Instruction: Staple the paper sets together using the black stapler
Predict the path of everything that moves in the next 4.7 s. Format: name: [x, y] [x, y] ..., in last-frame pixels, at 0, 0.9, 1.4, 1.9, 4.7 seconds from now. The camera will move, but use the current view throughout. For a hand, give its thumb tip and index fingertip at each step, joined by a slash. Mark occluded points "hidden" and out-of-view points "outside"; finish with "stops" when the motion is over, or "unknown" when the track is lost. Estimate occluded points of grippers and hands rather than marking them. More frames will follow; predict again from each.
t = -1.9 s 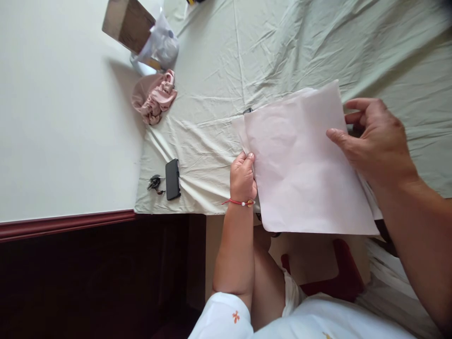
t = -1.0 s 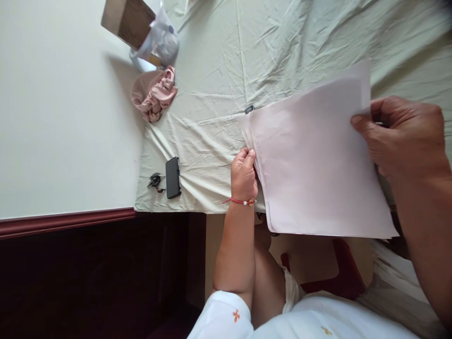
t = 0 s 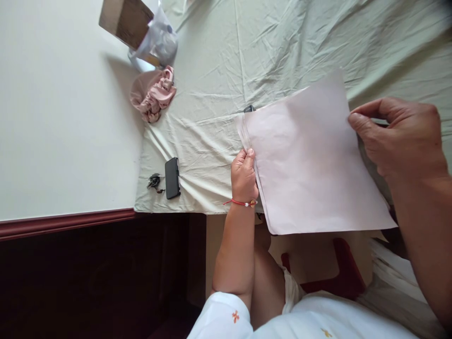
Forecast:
stack of white paper sheets: [311, 162] [310, 160] [295, 147] [250, 115] [294, 123]
left hand: [253, 147]/[257, 146] [264, 147]/[262, 145] [249, 145]/[245, 138] [213, 146]/[219, 135] [247, 176]/[239, 162]
right hand: [350, 117]/[348, 117] [345, 116]/[342, 116] [343, 116]/[346, 112] [339, 117]/[338, 105] [336, 138]/[349, 102]

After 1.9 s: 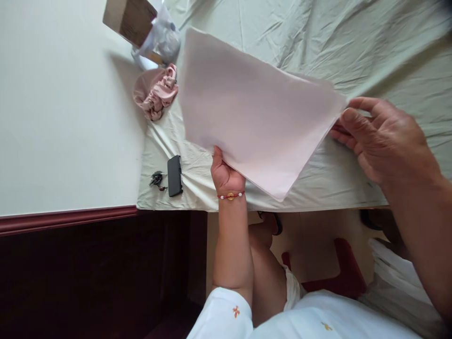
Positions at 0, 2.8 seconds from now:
stack of white paper sheets: [254, 113] [298, 121]
left hand: [216, 144]/[222, 133] [250, 174]/[242, 160]
right hand: [345, 115]/[344, 103] [342, 136]/[355, 100]

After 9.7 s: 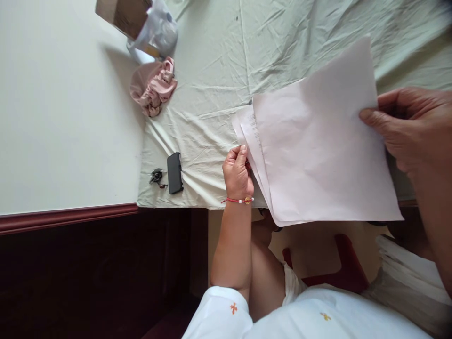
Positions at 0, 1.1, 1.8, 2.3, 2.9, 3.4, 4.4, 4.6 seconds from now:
stack of white paper sheets: [319, 146] [319, 146] [320, 146] [316, 137] [316, 150] stops
left hand: [249, 143]/[244, 150] [248, 143]/[241, 150] [245, 140]/[250, 143] [240, 141]/[243, 145] [254, 144]/[248, 145] [254, 142]/[247, 147] [251, 146]/[237, 145] [249, 147]/[246, 145]

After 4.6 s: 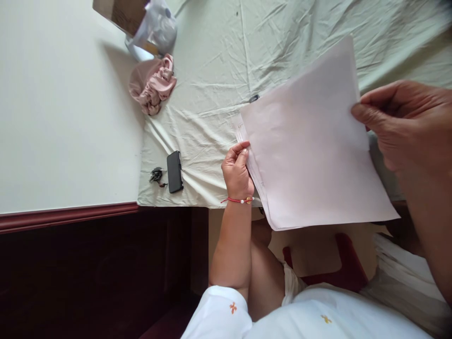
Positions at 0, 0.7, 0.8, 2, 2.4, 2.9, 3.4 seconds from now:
stack of white paper sheets: [314, 149] [310, 139] [309, 139] [316, 145] [307, 151] [308, 154] [263, 114]
left hand: [249, 146]/[246, 144] [238, 140]/[243, 143] [244, 142]/[244, 144] [243, 144]/[244, 146] [235, 141]/[249, 137] [253, 141]/[255, 144] [215, 138]/[224, 132]
right hand: [349, 110]/[354, 100] [352, 109]/[359, 96] [348, 112]/[356, 96] [357, 97]/[358, 97] [345, 103]/[345, 107] [344, 103]/[347, 101] [336, 121]/[332, 109]

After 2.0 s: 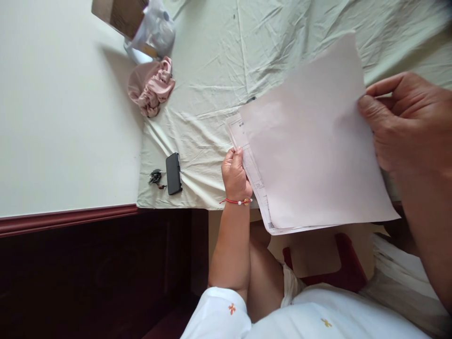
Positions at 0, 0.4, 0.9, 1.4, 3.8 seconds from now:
stack of white paper sheets: [314, 146] [306, 152] [307, 156] [261, 116] [311, 99]
left hand: [241, 145]/[243, 148] [234, 143]/[248, 138] [252, 142]/[254, 145] [214, 140]/[223, 134] [249, 163]/[245, 149]
right hand: [354, 98]/[355, 98] [343, 105]/[343, 108] [342, 104]/[345, 102] [334, 122]/[330, 110] [348, 128]/[355, 100]

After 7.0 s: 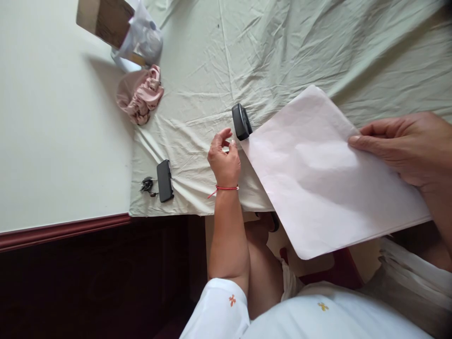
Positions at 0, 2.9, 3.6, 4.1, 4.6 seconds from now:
stack of white paper sheets: [326, 174] [310, 144] [310, 169] [310, 173] [304, 173]
left hand: [234, 141]/[232, 129] [215, 158]/[239, 158] [242, 171]/[242, 176] [243, 174]/[240, 181] [242, 177]/[228, 176]
right hand: [344, 141]/[348, 148] [341, 127]/[345, 120] [324, 142]/[325, 127] [332, 145]/[329, 137] [331, 136]/[329, 129]

